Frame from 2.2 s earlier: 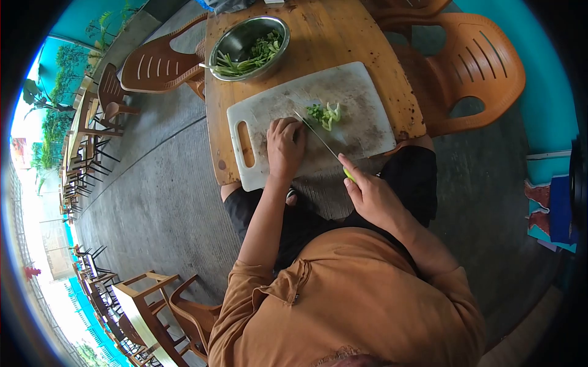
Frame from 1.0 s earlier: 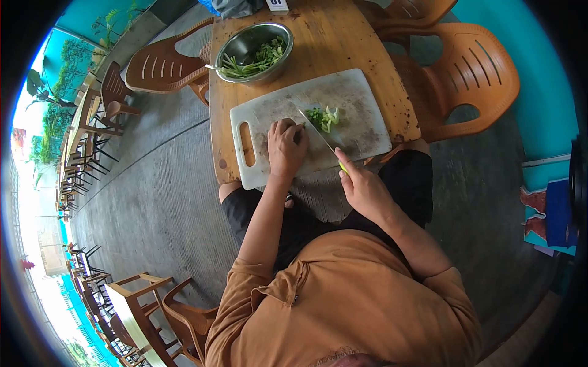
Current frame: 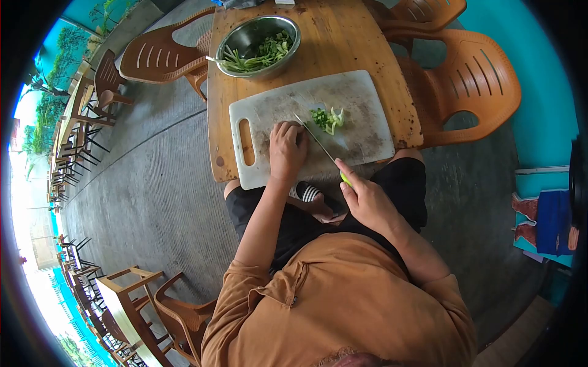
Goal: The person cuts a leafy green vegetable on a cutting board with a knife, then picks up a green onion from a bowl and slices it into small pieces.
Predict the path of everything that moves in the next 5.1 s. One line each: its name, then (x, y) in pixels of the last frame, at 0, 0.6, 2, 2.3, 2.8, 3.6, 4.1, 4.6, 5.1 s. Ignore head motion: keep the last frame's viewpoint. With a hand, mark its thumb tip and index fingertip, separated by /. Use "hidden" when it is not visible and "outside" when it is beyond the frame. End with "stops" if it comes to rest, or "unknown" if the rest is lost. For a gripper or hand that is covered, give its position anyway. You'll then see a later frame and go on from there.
knife with green handle: (331, 157) (332, 157) (335, 151) (334, 153) (331, 152) (338, 148) (334, 157) (329, 154) (338, 146)
left hand: (303, 131)/(301, 128) (303, 131)/(302, 127) (303, 124)/(300, 113) (302, 125)/(297, 113) (302, 125)/(297, 113) (304, 126)/(301, 125) stops
right hand: (342, 184)/(340, 154) (344, 183)/(340, 154) (346, 178)/(344, 147) (343, 181)/(342, 152) (341, 180)/(339, 149) (347, 176)/(346, 146) (344, 183)/(342, 154) (338, 181)/(335, 153) (346, 171)/(344, 144)

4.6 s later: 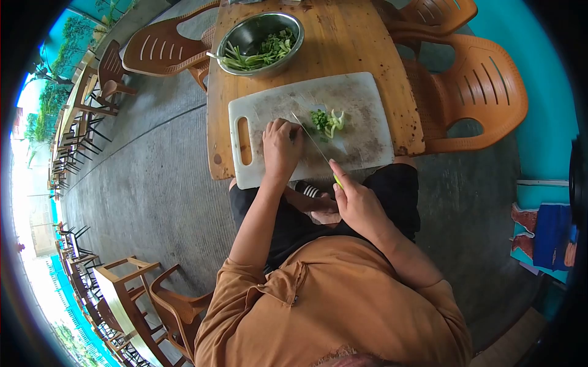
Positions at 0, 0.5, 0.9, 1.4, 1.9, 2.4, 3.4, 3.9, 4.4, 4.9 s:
knife with green handle: (326, 159) (336, 150) (338, 153) (334, 159) (325, 149) (333, 154) (326, 154) (340, 154) (335, 158) (324, 150)
right hand: (334, 186)/(333, 157) (343, 177)/(343, 148) (345, 181)/(346, 151) (343, 186)/(343, 156) (334, 173)/(333, 145) (342, 181)/(341, 150) (334, 180)/(333, 150) (348, 179)/(348, 149) (345, 185)/(343, 156) (334, 177)/(331, 148)

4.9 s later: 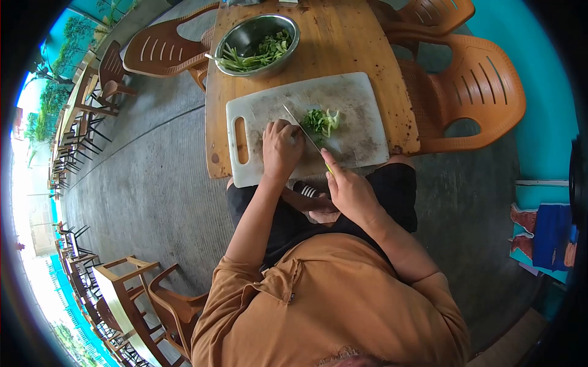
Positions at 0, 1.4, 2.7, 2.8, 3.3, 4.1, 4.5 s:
knife with green handle: (318, 149) (317, 152) (282, 156) (271, 166) (266, 196) (259, 194) (275, 167)
right hand: (328, 176)/(325, 146) (326, 179)/(324, 151) (328, 176)/(322, 149) (325, 177)/(317, 150) (330, 183)/(324, 158) (327, 181)/(321, 158) (329, 183)/(326, 156)

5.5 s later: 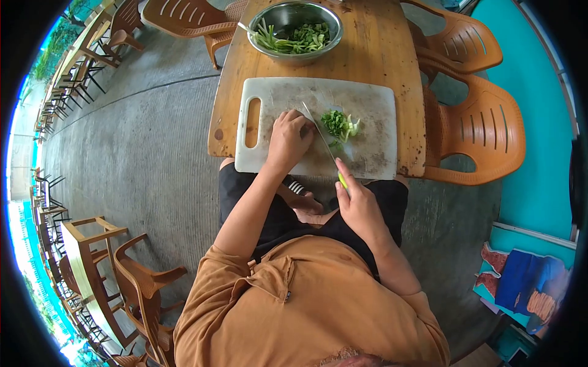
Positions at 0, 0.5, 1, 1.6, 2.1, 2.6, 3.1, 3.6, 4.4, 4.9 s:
knife with green handle: (333, 156) (345, 167) (375, 152) (374, 127) (367, 118) stops
chopped leafy greens: (340, 126) (340, 126) (340, 126) (340, 126) (340, 126) (327, 124) (333, 119) (334, 119) (342, 113) (336, 51)
left hand: (309, 129)/(310, 124) (313, 125)/(310, 123) (327, 121)/(326, 115) (310, 115)/(309, 109) (308, 118)/(307, 111) (307, 118)/(307, 111) (305, 123)/(303, 116) (304, 123)/(303, 118) (306, 119)/(307, 113) (306, 120)/(306, 114)
right hand: (337, 183)/(339, 156) (350, 192)/(354, 165) (377, 170)/(379, 159) (374, 145)/(379, 129) (338, 144)/(366, 110) (315, 130)/(334, 99) (319, 118)/(325, 108) (323, 115)/(329, 114) (333, 96)/(331, 102) (324, 26)/(319, 36)

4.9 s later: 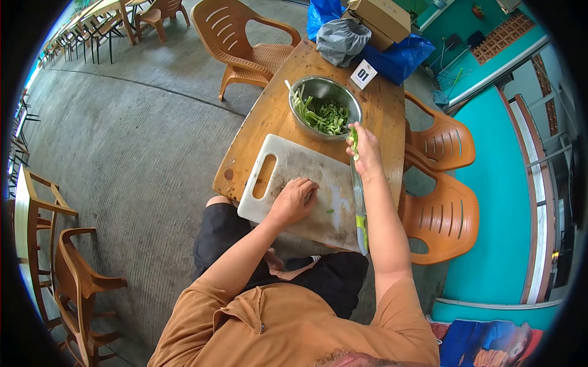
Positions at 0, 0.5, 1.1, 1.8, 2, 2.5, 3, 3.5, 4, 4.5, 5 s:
chopped leafy greens: (354, 141) (342, 104) (341, 104) (335, 117) (335, 117) hidden hidden hidden hidden hidden hidden
bunch of green onions: (307, 111) (307, 111) (307, 111) (307, 111) (307, 111) (307, 111) (307, 111) (302, 107) (331, 92) (333, 95) (328, 99)
right hand: (356, 120)/(348, 125) (342, 85)/(339, 97) (338, 83)/(337, 94) (346, 87)/(346, 91) (342, 85)/(345, 92) (323, 115)/(327, 100) (320, 105)/(317, 98) (299, 117)/(302, 95) (325, 92)/(323, 89) (330, 90)/(329, 87) (323, 98)/(320, 92)

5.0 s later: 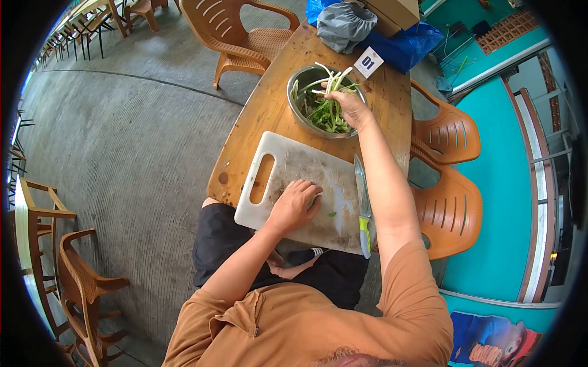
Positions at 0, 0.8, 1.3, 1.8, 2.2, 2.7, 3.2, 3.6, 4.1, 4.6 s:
bunch of green onions: (331, 93) (310, 99) stops
single green onion: hidden hidden (297, 87) (311, 80) (327, 76) (352, 74) (356, 141) (329, 186) (319, 185) (307, 191)
left hand: (318, 197)/(319, 189) (319, 197)/(319, 190) (319, 197)/(320, 190) (318, 197)/(319, 190) (319, 197)/(319, 190) (319, 198)/(320, 189) (316, 190)/(316, 183) (323, 187)/(321, 176) (315, 191)/(316, 185) (304, 193)/(304, 188)
right hand: (325, 91)/(322, 84) (312, 97)/(319, 84) (293, 86)/(299, 78) (317, 69)/(318, 70) (345, 66)/(345, 67) (373, 71)/(371, 70) (385, 135)/(380, 134) (346, 183)/(344, 182) (339, 192)/(335, 190) (356, 210)/(356, 205)

